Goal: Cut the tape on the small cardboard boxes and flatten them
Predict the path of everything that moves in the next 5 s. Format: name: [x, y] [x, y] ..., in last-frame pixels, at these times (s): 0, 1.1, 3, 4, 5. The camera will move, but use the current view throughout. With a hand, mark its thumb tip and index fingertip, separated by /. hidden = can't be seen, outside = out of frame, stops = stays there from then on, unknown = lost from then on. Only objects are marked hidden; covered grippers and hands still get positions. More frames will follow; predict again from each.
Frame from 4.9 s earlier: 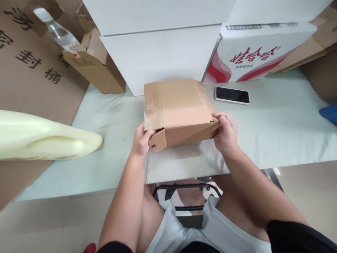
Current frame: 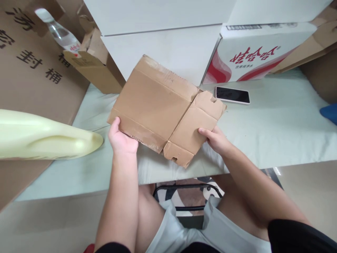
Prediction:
brown cardboard box with notched flaps: [166, 110] [169, 104] [312, 46] stops
small taped brown cardboard box: [98, 67] [98, 67] [98, 67] [78, 70] [163, 126]
left hand: [118, 116]/[121, 110] [123, 115]/[124, 111] [125, 119]/[126, 126] [106, 121]/[106, 131] [136, 111]/[138, 102]
right hand: [196, 129]/[194, 126] [198, 129]/[198, 133] unknown

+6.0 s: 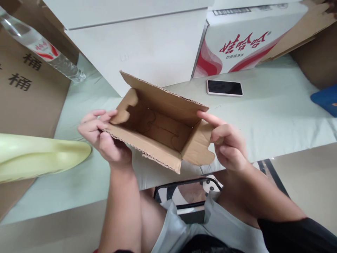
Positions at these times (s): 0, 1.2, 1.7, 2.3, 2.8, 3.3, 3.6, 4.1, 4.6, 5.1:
small taped brown cardboard box: [158, 126] [151, 125] [155, 123] [158, 124] [147, 128] [158, 107] [168, 113] [168, 119] [162, 123] [161, 125]
left hand: [104, 131]/[105, 131] [118, 125]/[109, 108] [127, 122]/[125, 105] [126, 121]/[131, 110] [104, 123]/[109, 110] [129, 117]/[143, 124] [145, 123]/[149, 135] [143, 122]/[144, 121] [139, 122]/[134, 105] [143, 133]/[137, 104]
right hand: [217, 145]/[213, 145] [190, 133]/[190, 114] [191, 133]/[186, 122] [193, 131]/[189, 111] [203, 124]/[191, 113] [196, 141]/[183, 133] [196, 140]/[185, 134] [183, 143]/[180, 136] [180, 149]/[175, 141] [180, 152]/[172, 142]

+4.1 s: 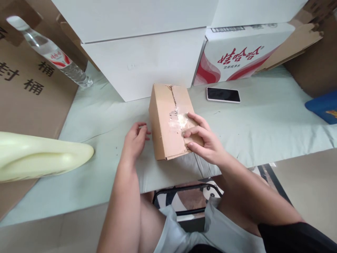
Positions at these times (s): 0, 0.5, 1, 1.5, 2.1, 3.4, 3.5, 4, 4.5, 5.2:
small taped brown cardboard box: [171, 122] [166, 126] stops
white utility knife: hidden [203, 128] [203, 128] [203, 128] [198, 125] [238, 106] [242, 106] [207, 141] [202, 146] [200, 147]
left hand: [146, 126]/[147, 125] [143, 126]/[138, 110] [146, 136]/[141, 108] [148, 131]/[145, 108] [153, 133]/[152, 116] stops
right hand: [184, 146]/[182, 139] [181, 151]/[176, 144] [181, 154]/[173, 145] [186, 149]/[178, 141] [199, 132]/[196, 124] [212, 115]/[217, 113] [215, 115]/[218, 112] [192, 139]/[195, 142] [189, 143]/[191, 146] [188, 144]/[190, 147]

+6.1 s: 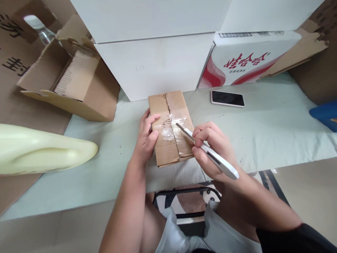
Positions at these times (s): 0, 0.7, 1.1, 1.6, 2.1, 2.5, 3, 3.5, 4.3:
small taped brown cardboard box: [172, 129] [172, 129] [172, 129] [173, 129] [172, 129] [172, 128] [175, 128] [175, 128] [167, 123]
white utility knife: [209, 151] [208, 150] [204, 149] [206, 151] [209, 152] [203, 152] [197, 159] [213, 174] [202, 125]
left hand: [157, 132]/[158, 117] [157, 131]/[159, 117] [157, 131]/[158, 117] [157, 131]/[159, 117] [157, 131]/[158, 117] [157, 131]/[158, 117] [160, 131]/[162, 118] [157, 131]/[161, 116] [150, 128]/[150, 115]
right hand: [197, 147]/[199, 150] [196, 144]/[200, 149] [193, 146]/[194, 150] [196, 146]/[197, 150] [197, 146]/[199, 151] [193, 147]/[193, 151] [190, 149]/[190, 157] [193, 158]/[197, 166] [201, 132]/[199, 123]

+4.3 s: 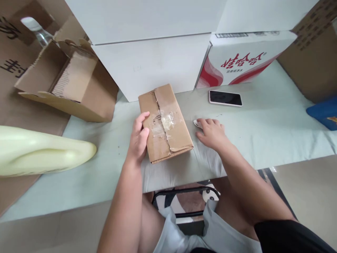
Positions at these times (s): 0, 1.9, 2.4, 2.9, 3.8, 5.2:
small taped brown cardboard box: [165, 123] [166, 117] [168, 117] [174, 118] [169, 117] [169, 118]
white utility knife: [200, 125] [221, 132] stops
right hand: [199, 131]/[198, 123] [190, 126]/[192, 118] [188, 126]/[194, 114] [198, 123]/[203, 109] [188, 128]/[197, 113] [197, 127]/[200, 121]

